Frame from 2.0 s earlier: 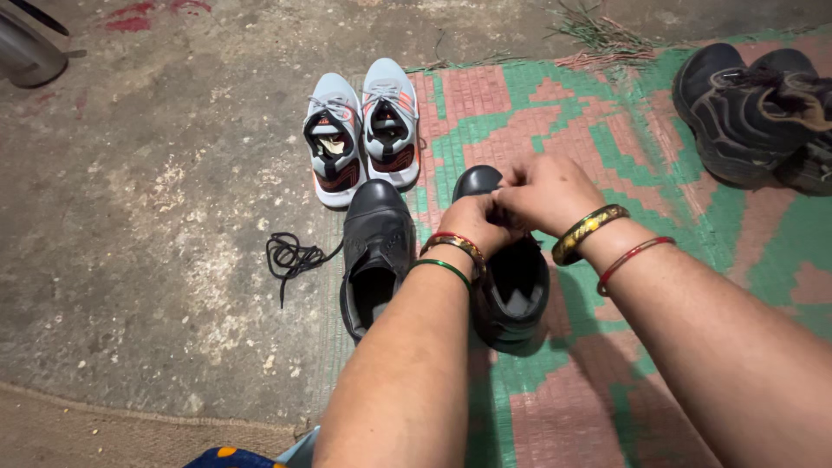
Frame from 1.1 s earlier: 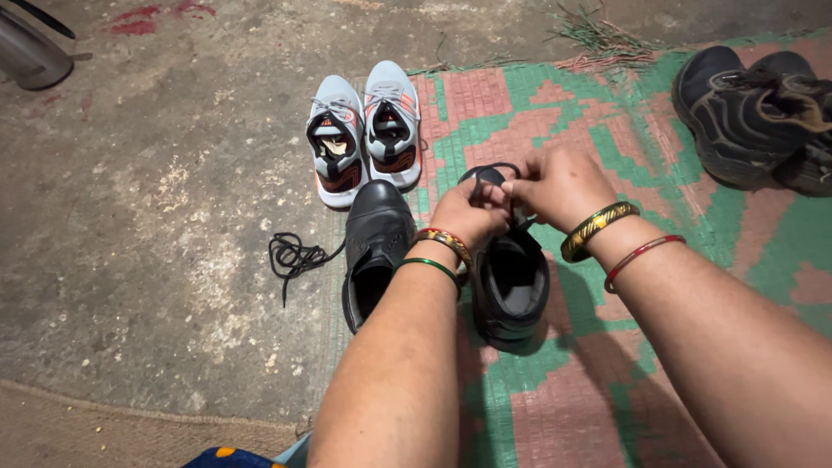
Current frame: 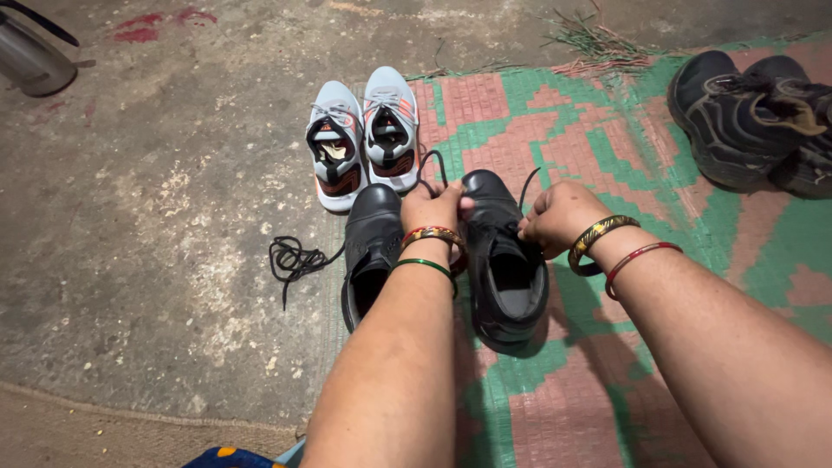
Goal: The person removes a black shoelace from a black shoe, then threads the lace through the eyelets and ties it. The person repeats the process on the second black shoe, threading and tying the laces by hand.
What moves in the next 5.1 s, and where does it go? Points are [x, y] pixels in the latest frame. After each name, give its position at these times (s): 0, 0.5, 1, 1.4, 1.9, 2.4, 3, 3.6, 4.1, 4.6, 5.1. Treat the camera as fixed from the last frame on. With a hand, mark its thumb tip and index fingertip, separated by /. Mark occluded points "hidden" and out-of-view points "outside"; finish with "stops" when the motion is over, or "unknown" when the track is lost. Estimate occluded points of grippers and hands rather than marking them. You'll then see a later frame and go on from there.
black shoelace: [491, 221] [498, 227] [508, 219] [509, 222] [524, 218] [517, 221] [509, 221] [528, 225] [541, 179] [540, 181] [567, 179]
left hand: [460, 177]/[457, 185] [447, 204]/[444, 176] [485, 225]/[492, 209] [472, 207]/[475, 199] [489, 221]/[487, 212] [511, 239]/[488, 223] [507, 239]/[490, 221] [505, 247]/[487, 221] stops
right hand: [522, 231]/[535, 236] [520, 233]/[522, 232] [521, 213]/[511, 209] [516, 225]/[507, 217] [538, 218]/[546, 218] [520, 206]/[523, 202] [509, 222]/[512, 219] [522, 199]/[532, 204] [587, 108]/[579, 133] [571, 102]/[563, 117] [625, 89]/[607, 93]

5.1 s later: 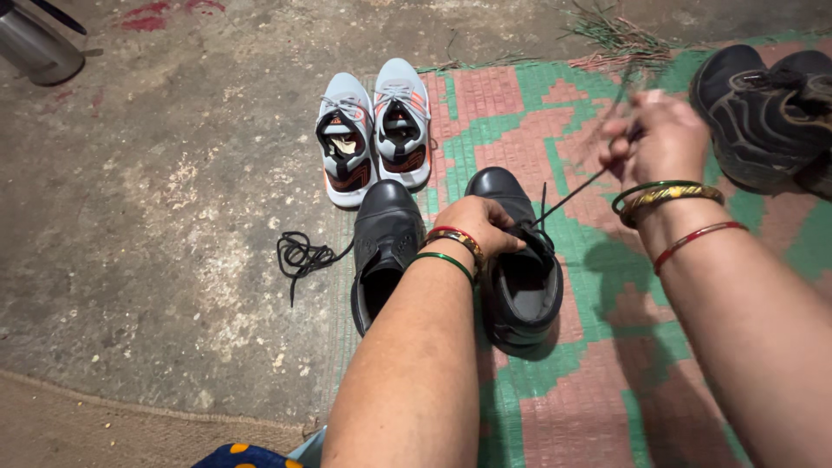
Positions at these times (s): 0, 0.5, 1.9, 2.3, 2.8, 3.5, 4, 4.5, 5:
black shoelace: [588, 179] [574, 177] [543, 191] [543, 191] [531, 193] [521, 195] [510, 195] [521, 190] [517, 199]
left hand: [519, 248]/[505, 226] [518, 250]/[501, 215] [515, 240]/[524, 225] [510, 215]/[513, 220] [514, 220]/[509, 222] [524, 228]/[521, 210] [512, 195]/[504, 199] [521, 203]/[516, 191] [518, 216]/[508, 210]
right hand: [654, 85]/[634, 89] [588, 163]/[608, 151] [548, 234]/[548, 237] [546, 235]/[547, 240] [532, 238]/[526, 225] [522, 194]/[537, 193] [519, 221]/[516, 205] [536, 197]/[541, 200] [532, 228]/[545, 219]

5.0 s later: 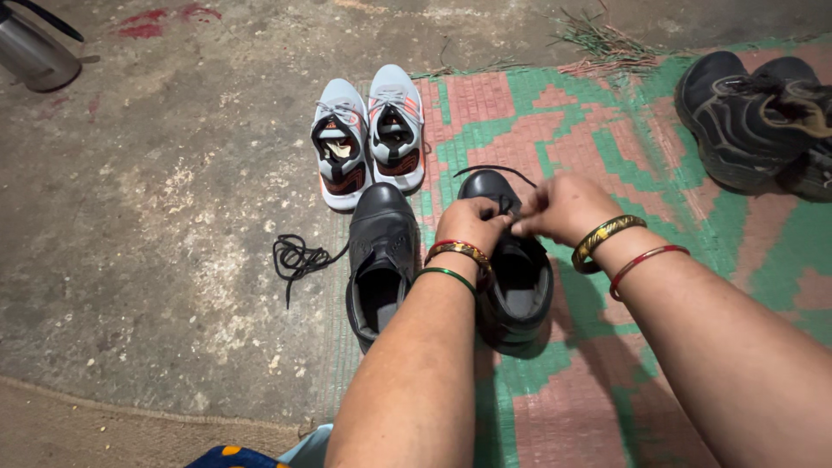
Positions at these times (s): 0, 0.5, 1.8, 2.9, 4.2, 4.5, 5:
black shoelace: [507, 203] [511, 211] [508, 201] [514, 207] [533, 202] [577, 215] [533, 204]
left hand: [508, 220]/[499, 213] [491, 205]/[491, 212] [506, 235]/[477, 204] [498, 230]/[492, 212] stops
right hand: [522, 232]/[534, 222] [532, 232]/[532, 234] [512, 234]/[512, 223] [523, 212]/[533, 210] [554, 186]/[550, 187] [627, 161]/[625, 155] [530, 218]/[542, 199]

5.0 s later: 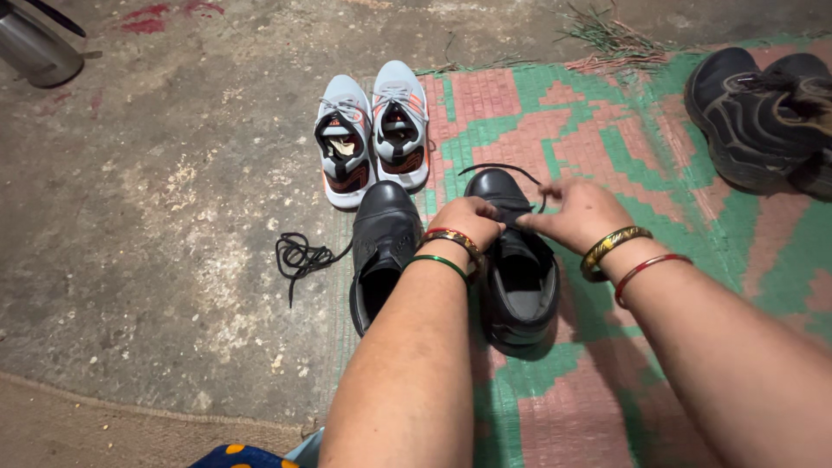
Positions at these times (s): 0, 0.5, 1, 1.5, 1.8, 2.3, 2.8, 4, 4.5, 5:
black shoelace: [536, 202] [542, 191] [530, 186] [553, 210] [537, 195] [541, 216] [552, 204] [514, 216] [501, 205] [509, 199]
left hand: [502, 229]/[493, 216] [502, 229]/[492, 213] [502, 229]/[493, 215] [469, 210]/[471, 200] [492, 223]/[495, 211] [479, 224]/[496, 210] [505, 228]/[507, 215] [489, 207]/[486, 206] [517, 227]/[506, 217] [504, 178]/[497, 178]
right hand: [533, 217]/[546, 197] [589, 170]/[572, 154] [545, 169]/[553, 204] [590, 190]/[616, 143] [564, 195]/[561, 182] [546, 215]/[553, 209] [575, 190]/[588, 178] [525, 238]/[522, 225] [509, 191]/[513, 198] [519, 228]/[520, 219]

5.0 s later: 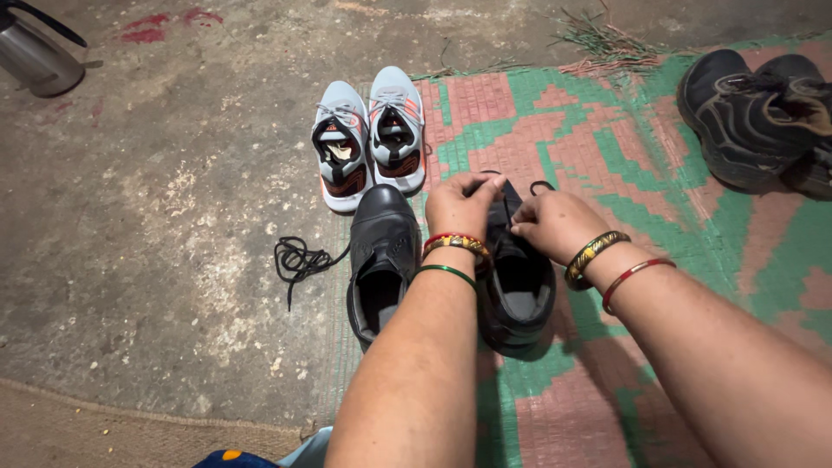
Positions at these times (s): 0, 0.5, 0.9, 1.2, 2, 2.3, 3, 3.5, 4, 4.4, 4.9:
black shoelace: [506, 202] [509, 202] [492, 198] [489, 208] [484, 206] [489, 217] [510, 215] [488, 221] [488, 220] [491, 226] [496, 228]
left hand: [501, 181]/[494, 181] [496, 215]/[491, 210] [501, 212]/[498, 208] [492, 205]/[478, 217] [452, 177]/[461, 179] [430, 168]/[448, 177] [493, 186]/[479, 202] [459, 210]/[445, 199] [462, 211]/[467, 196] [477, 224]/[470, 218] [478, 234]/[463, 230]
right hand: [517, 230]/[517, 221] [518, 186]/[519, 197] [498, 195]/[499, 197] [509, 228]/[517, 211] [529, 236]/[524, 221] [528, 237]/[524, 226] [517, 240]/[515, 232] [515, 240]/[511, 231] [524, 223]/[520, 202] [517, 230]/[541, 238] [523, 243]/[539, 240]

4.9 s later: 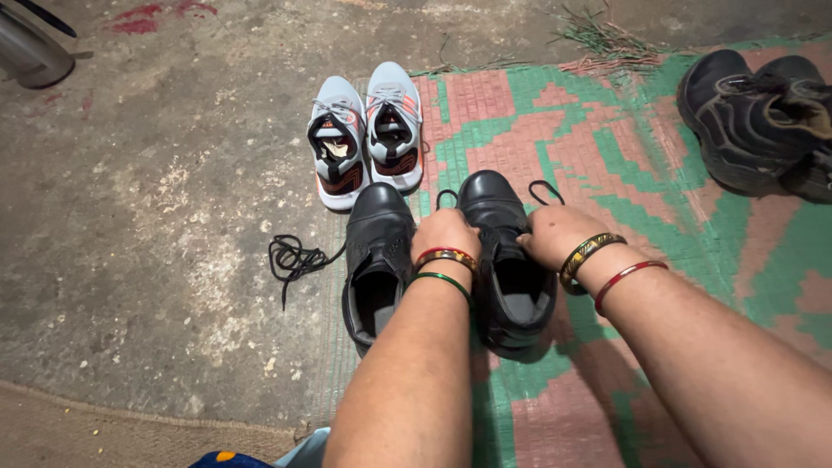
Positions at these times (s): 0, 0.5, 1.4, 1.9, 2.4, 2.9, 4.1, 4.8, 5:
black shoelace: [494, 226] [542, 189] [503, 217] [534, 198] [552, 198] [570, 158] [561, 211] [578, 211] [573, 210]
left hand: [476, 232]/[461, 228] [495, 135]/[488, 168] [440, 152]/[451, 171] [506, 224]/[489, 213] [505, 229]/[488, 213] [506, 226]/[483, 219] [482, 180]/[478, 197] [477, 228]/[476, 221] [470, 220]/[468, 217]
right hand: [521, 241]/[537, 239] [494, 218]/[492, 200] [540, 228]/[517, 213] [528, 228]/[538, 223] [576, 156]/[595, 168] [610, 92]/[622, 97] [488, 226]/[484, 213] [471, 207]/[481, 206] [468, 205]/[471, 200]

